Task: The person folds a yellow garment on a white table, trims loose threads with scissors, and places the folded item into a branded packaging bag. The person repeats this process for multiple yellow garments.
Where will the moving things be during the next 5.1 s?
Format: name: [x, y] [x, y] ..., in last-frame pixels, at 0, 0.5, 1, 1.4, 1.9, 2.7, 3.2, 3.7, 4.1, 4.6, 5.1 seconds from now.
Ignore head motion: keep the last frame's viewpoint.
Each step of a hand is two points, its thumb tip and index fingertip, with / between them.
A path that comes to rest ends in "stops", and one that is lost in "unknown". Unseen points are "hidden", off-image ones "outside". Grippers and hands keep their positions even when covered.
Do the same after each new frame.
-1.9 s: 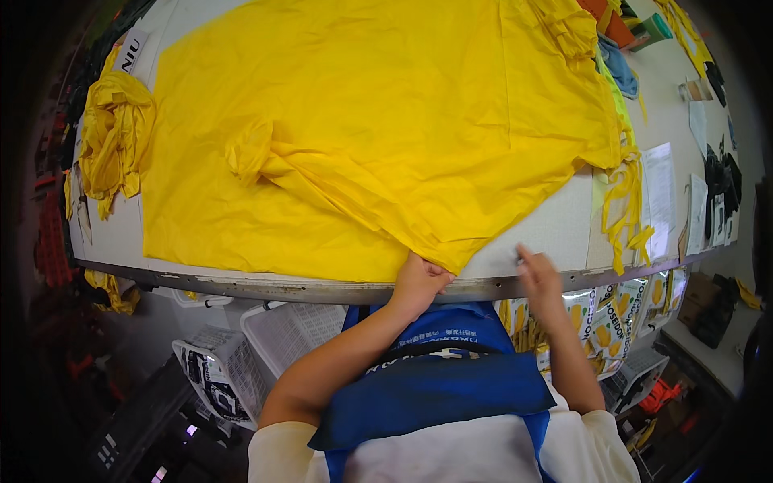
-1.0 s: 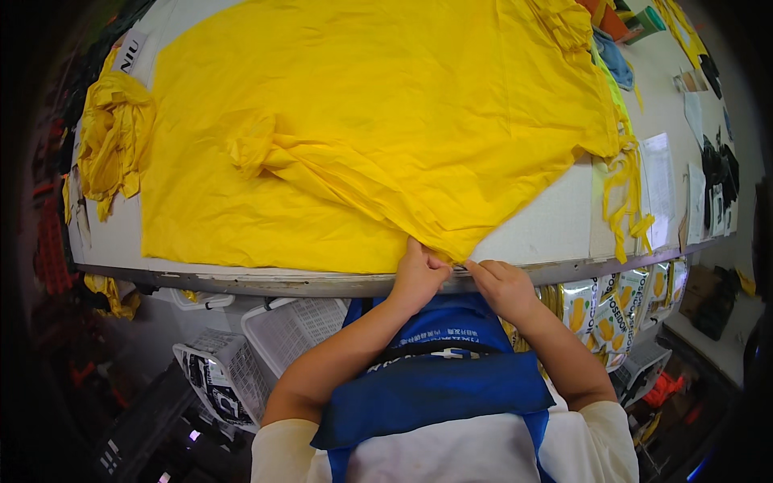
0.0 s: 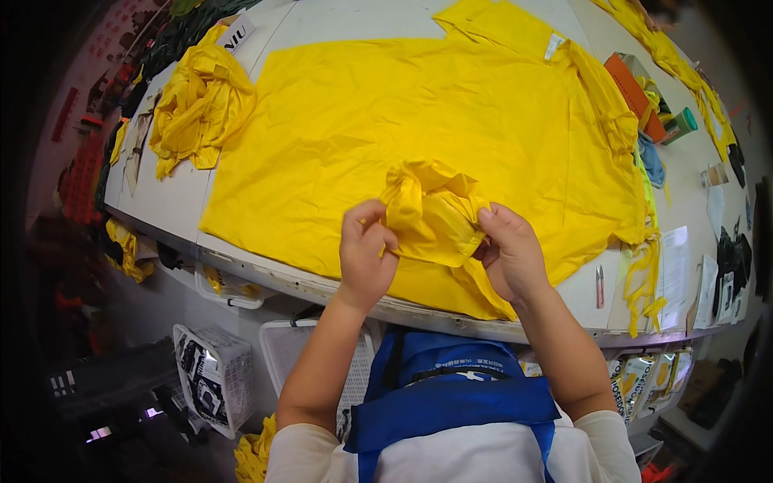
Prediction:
yellow raincoat garment: [429, 163] [441, 167] [510, 166] [526, 166] [528, 168] [521, 169] [521, 166] [517, 167] [518, 167] [498, 168] [440, 166]
small thread snips: [599, 286] [599, 286] [599, 286] [608, 282] [617, 277] [571, 269] [575, 271] [573, 275] [566, 277] [621, 286] [621, 286]
left hand: [390, 241]/[389, 244] [470, 254]/[478, 234] [536, 259]/[533, 242] [546, 248]/[546, 230] [552, 252]/[547, 225] [550, 259]/[545, 233] [550, 268]/[540, 234] [554, 276]/[544, 238] [556, 279]/[546, 238] [508, 267]/[497, 225] [450, 322]/[461, 313]
right hand: [480, 212]/[465, 212] [519, 246]/[509, 240] [540, 283]/[550, 269] [604, 260]/[604, 240] [610, 287]/[609, 281] [567, 284]/[578, 254] [571, 288]/[587, 258] [573, 292]/[586, 265] [576, 288]/[583, 266] [570, 250]/[563, 235] [497, 249]/[509, 247]

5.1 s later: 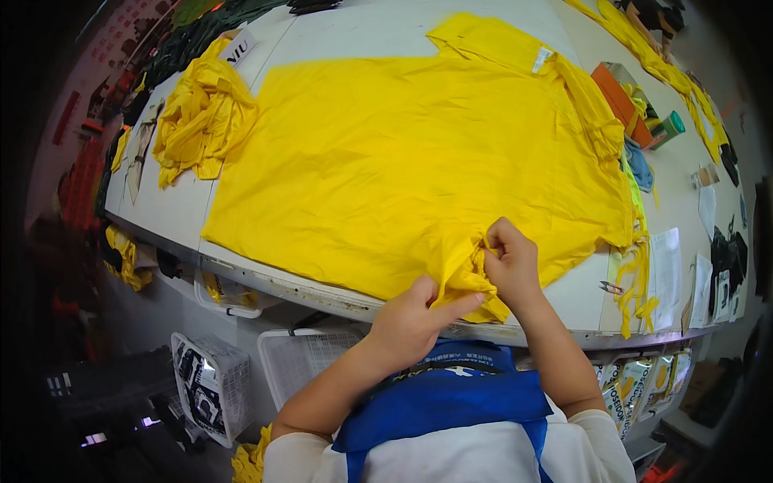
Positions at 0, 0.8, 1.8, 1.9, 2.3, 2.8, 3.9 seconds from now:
yellow raincoat garment: [429, 175] [388, 178] [387, 178] [385, 177] [382, 177] [378, 191] [446, 184]
left hand: [439, 319]/[450, 311] [307, 214]/[308, 221] [328, 240]/[330, 214] [319, 234]/[313, 209] [246, 242]/[244, 238] [215, 235]/[215, 225] [454, 267]/[455, 270]
right hand: [483, 251]/[495, 249] [469, 309]/[460, 291] [512, 257]/[530, 236] [519, 261]/[534, 240] [523, 318]/[513, 305] [584, 280]/[586, 281] [595, 241]/[596, 243]

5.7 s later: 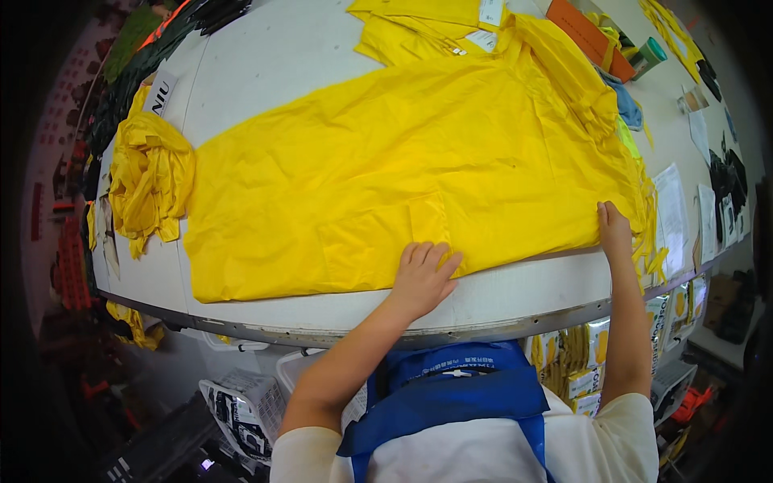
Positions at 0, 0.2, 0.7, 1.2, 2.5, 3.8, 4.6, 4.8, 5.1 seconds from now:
yellow raincoat garment: [425, 181] [426, 178] [442, 191] [459, 157] [481, 188] [454, 179] [442, 171] [439, 168] [439, 152]
small thread snips: hidden hidden hidden hidden hidden [629, 285] [581, 177] [556, 139] [507, 81]
left hand: [441, 285]/[449, 270] [429, 266]/[444, 246] [430, 307]/[446, 287] [482, 125]/[488, 119] [480, 92]/[472, 86] [487, 106]/[479, 92] [461, 80]/[458, 71] [463, 78]/[458, 73] [465, 78]/[465, 77]
right hand: [601, 202]/[606, 211] [609, 199]/[611, 207] [606, 209]/[617, 201] [593, 138]/[577, 131] [631, 213]/[632, 211] [634, 286]/[637, 271] [679, 237]/[679, 230] [593, 118]/[592, 115] [492, 81]/[490, 79]

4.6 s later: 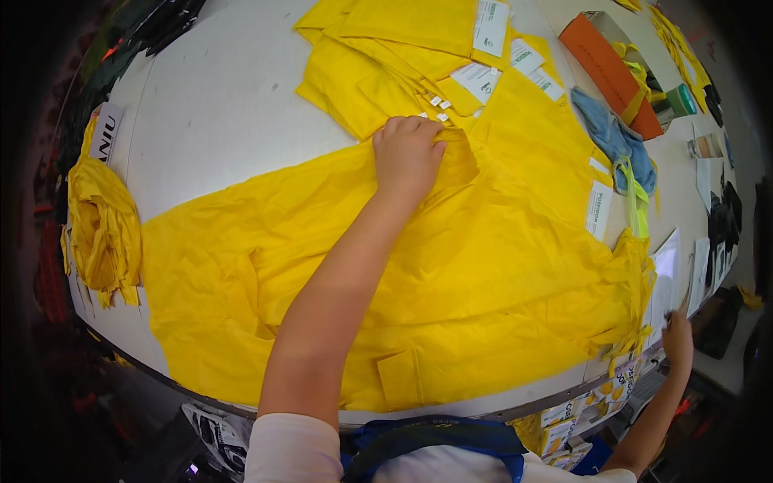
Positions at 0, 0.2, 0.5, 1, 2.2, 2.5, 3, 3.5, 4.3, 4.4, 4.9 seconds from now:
yellow raincoat garment: [405, 278] [401, 275] [400, 271] [405, 272] [404, 290] [403, 291] [369, 272] stops
small thread snips: [575, 264] [555, 225] [505, 150] [524, 155] [482, 166] [470, 169] [461, 160] [474, 148] [482, 140] [483, 137] [482, 149]
left hand: [440, 143]/[437, 128] [442, 140]/[436, 131] [446, 152]/[446, 147] [453, 169]/[456, 160] [432, 213]/[444, 210] [435, 207]/[444, 201] [446, 188]/[446, 197] [444, 183]/[446, 186] [442, 183]/[442, 184] [440, 182]/[440, 184] [451, 181]/[446, 179]
right hand: [667, 324]/[670, 315] [611, 220]/[610, 213] [484, 158]/[482, 149] [498, 166]/[492, 157] [499, 206]/[475, 175] [476, 184]/[472, 164] [463, 180]/[462, 164] [466, 169]/[471, 158] [470, 159]/[474, 148] [472, 157]/[475, 146] [480, 170]/[485, 144]

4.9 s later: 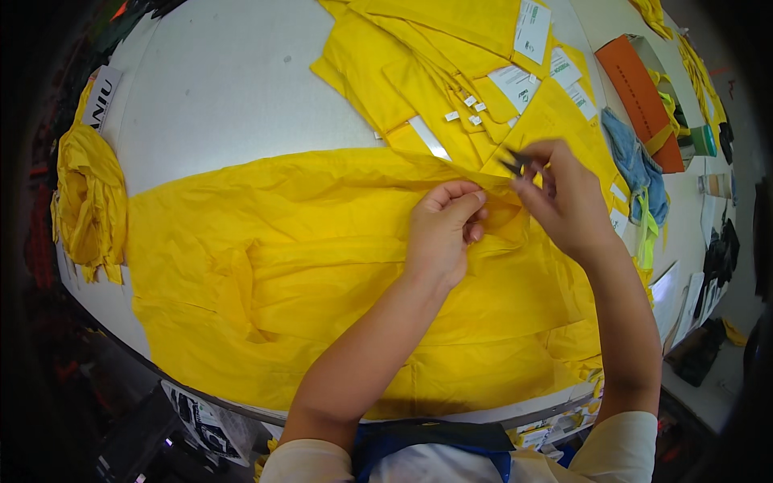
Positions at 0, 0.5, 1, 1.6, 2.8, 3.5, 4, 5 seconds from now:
yellow raincoat garment: [374, 280] [376, 279] [376, 278] [380, 280] [393, 280] [383, 279] stops
small thread snips: [519, 165] [484, 192] [511, 197] [513, 202] [554, 219] [556, 211] [530, 249] [535, 248]
left hand: [479, 193]/[472, 190] [478, 200]/[480, 203] [479, 207]/[480, 205] [482, 208]/[483, 208] [490, 227]/[492, 214] [482, 224]/[485, 228] [486, 231]/[485, 235] [498, 253]/[492, 248]
right hand: [515, 188]/[523, 161] [520, 212]/[506, 187] [535, 206]/[528, 186] [534, 213]/[531, 195] [529, 227]/[548, 210] [560, 224]/[552, 222] [538, 234]/[520, 247] [544, 266]/[552, 248]

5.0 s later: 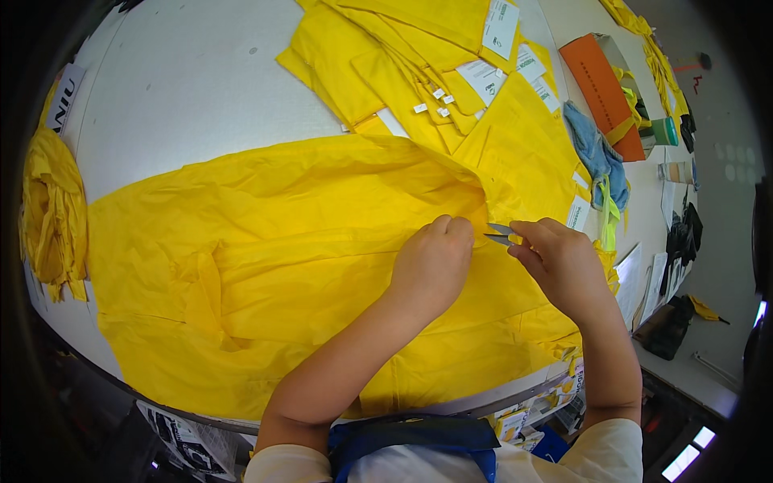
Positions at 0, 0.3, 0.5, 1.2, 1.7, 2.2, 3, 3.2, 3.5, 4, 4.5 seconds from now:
yellow raincoat garment: [350, 272] [351, 271] [350, 271] [354, 273] [389, 289] [423, 281] [315, 298] [288, 326] [290, 350] [338, 354] [390, 319]
small thread snips: [505, 234] [499, 239] [500, 238] [489, 238] [556, 223] [597, 212] stops
left hand: [468, 241]/[462, 237] [467, 241]/[461, 236] [470, 247]/[461, 237] [473, 245]/[464, 242] [380, 410]/[382, 377] [461, 138]/[453, 128] [260, 334]/[215, 311] [318, 422]/[301, 419] [350, 405]/[350, 390] [398, 418]/[391, 405] [393, 404]/[399, 402]
right hand: [516, 251]/[522, 234] [515, 254]/[524, 249] [514, 253]/[524, 250] [506, 252]/[513, 245] [577, 219]/[602, 188] [582, 289]/[584, 283] [332, 331]/[333, 281] [355, 351]/[344, 316] [403, 389]/[396, 385] [481, 410]/[454, 403] [451, 427]/[454, 425]

